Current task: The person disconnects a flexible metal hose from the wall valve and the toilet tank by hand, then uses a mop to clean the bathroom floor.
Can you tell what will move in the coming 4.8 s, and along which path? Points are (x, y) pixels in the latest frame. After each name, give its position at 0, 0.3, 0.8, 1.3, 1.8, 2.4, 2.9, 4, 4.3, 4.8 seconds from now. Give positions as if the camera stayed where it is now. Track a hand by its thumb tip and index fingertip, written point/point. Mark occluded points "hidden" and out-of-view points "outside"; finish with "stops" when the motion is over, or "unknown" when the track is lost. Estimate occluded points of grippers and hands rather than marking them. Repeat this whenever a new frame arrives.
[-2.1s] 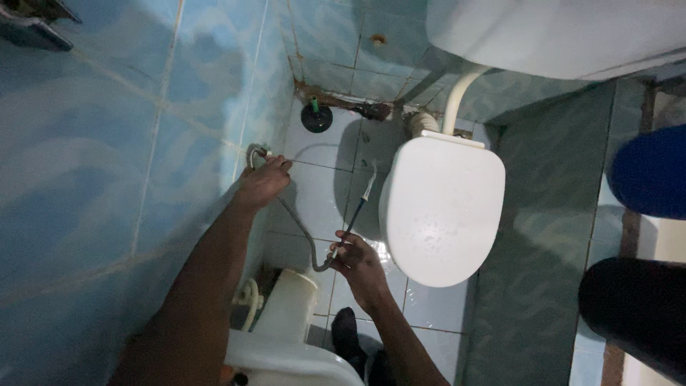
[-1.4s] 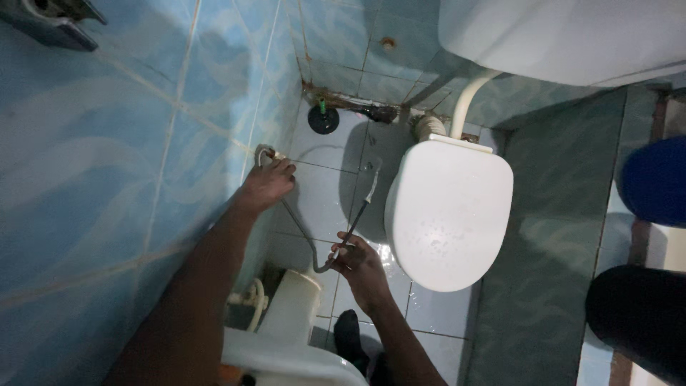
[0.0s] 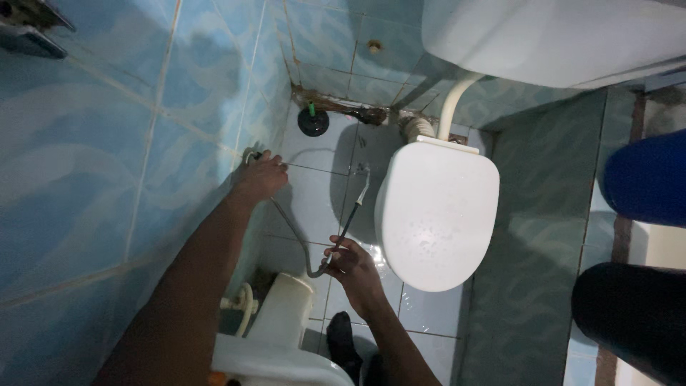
flexible metal hose: (309, 266) (308, 267) (306, 268) (310, 265) (337, 284) (319, 267) (308, 222) (315, 226) stops
left hand: (266, 190)/(274, 184) (269, 190)/(271, 183) (269, 188)/(274, 184) (329, 243)/(335, 240) (378, 302)/(382, 289) (338, 284)/(341, 275) (314, 244)/(318, 234) (321, 241)/(326, 233) (321, 242)/(326, 234) (318, 244)/(327, 240)
right hand: (336, 252)/(331, 240) (334, 254)/(329, 242) (329, 257)/(325, 244) (350, 248)/(348, 235) (386, 289)/(379, 272) (340, 208)/(342, 209) (294, 161)/(295, 159) (290, 149)/(291, 157) (292, 151)/(290, 160) (286, 160)/(291, 169)

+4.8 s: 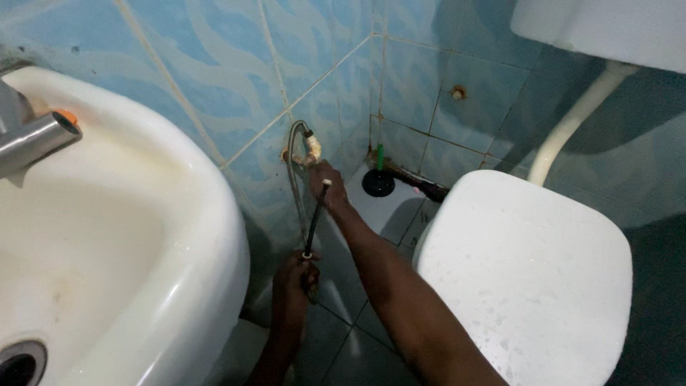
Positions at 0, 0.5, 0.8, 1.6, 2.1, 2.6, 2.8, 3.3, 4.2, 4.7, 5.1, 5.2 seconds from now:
flexible metal hose: (308, 231) (314, 237) (309, 253) (489, 323) (645, 364) hidden hidden hidden hidden hidden hidden hidden
left hand: (303, 256)/(320, 259) (311, 258)/(327, 259) (345, 261)/(356, 252) outside outside unknown
right hand: (313, 160)/(315, 178) (323, 169)/(321, 185) (373, 203)/(356, 214) outside outside unknown

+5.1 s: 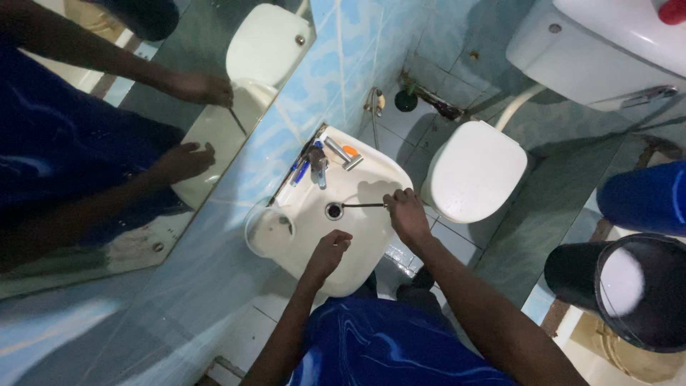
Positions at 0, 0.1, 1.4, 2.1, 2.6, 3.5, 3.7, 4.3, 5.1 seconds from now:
flexible metal hose: (370, 205) (371, 201) (404, 54) (382, 61) (380, 61) (401, 69) (424, 89) (444, 121) (457, 206)
left hand: (348, 242)/(350, 238) (351, 237)/(351, 232) (397, 109)/(399, 89) (386, 109)/(389, 97) (385, 110)/(388, 99) (390, 106)/(382, 78) (416, 104)/(411, 96) (444, 146)/(441, 144) (472, 183)/(464, 184)
right hand: (392, 210)/(388, 203) (394, 205)/(390, 199) (430, 10)/(432, 6) (393, 22)/(396, 12) (391, 14)/(395, 9) (432, 46)/(436, 47) (443, 73)/(443, 74) (457, 139)/(453, 126) (447, 225)/(447, 229)

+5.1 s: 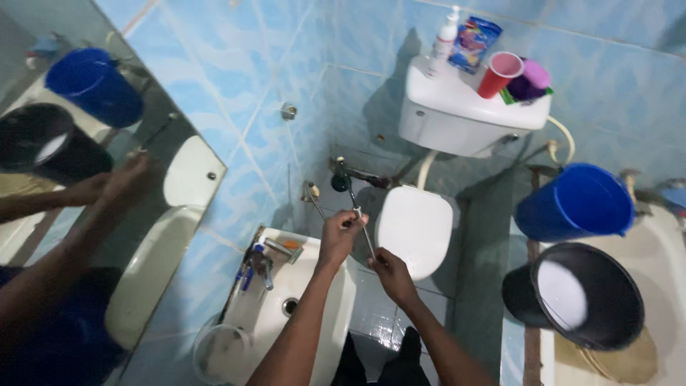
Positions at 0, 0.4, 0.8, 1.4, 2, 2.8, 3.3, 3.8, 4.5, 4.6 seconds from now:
flexible metal hose: (368, 241) (390, 277) (396, 291) (390, 282) (381, 276) (380, 258) (354, 256) (324, 245) (332, 263) (332, 263)
left hand: (366, 218)/(364, 222) (405, 234)/(402, 238) (433, 256)/(438, 255) (412, 229)/(422, 233) (423, 249)/(427, 247) (384, 271)/(386, 269) (378, 260)/(380, 260) (360, 262)/(362, 256) (378, 293)/(380, 293) (385, 307)/(388, 307)
right hand: (369, 260)/(372, 263) (400, 301)/(396, 299) (419, 297)/(414, 295) (409, 302)/(403, 299) (407, 284)/(402, 286) (439, 269)/(436, 268) (416, 247)/(415, 246) (356, 250)/(354, 242) (438, 330)/(434, 326) (445, 353)/(440, 351)

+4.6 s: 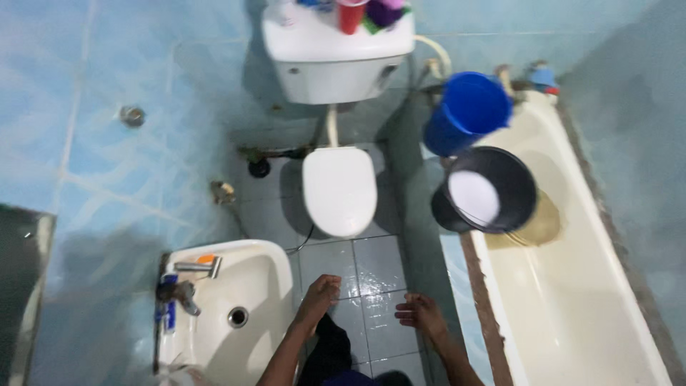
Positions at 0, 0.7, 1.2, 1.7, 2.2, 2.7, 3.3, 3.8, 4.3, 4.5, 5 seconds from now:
left hand: (336, 284)/(340, 281) outside outside outside outside outside outside outside outside outside outside
right hand: (410, 297)/(406, 297) outside outside outside outside outside outside outside outside outside outside

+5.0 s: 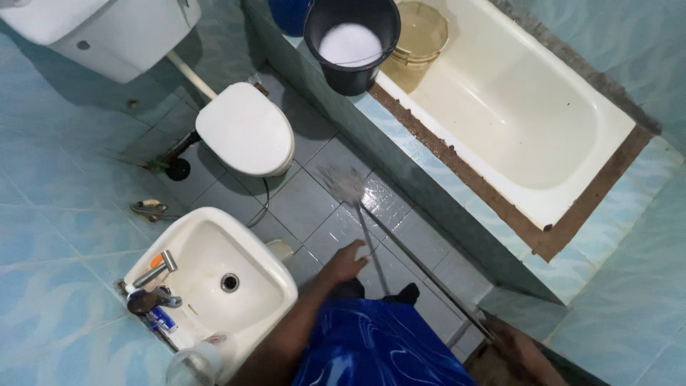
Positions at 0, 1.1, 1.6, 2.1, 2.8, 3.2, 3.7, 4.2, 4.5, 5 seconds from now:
long-handled string mop: (413, 257) (445, 295) (464, 322) (383, 322) outside outside outside outside outside (420, 349)
left hand: (367, 259)/(364, 243) (406, 310)/(397, 290) (376, 360)/(360, 339) (434, 369)/(422, 340) outside outside outside outside outside outside/(438, 378)
right hand: (495, 318)/(483, 317) (529, 369)/(514, 341) (543, 367)/(530, 351) (451, 382)/(447, 371) outside outside outside outside outside (485, 366)/(488, 371)

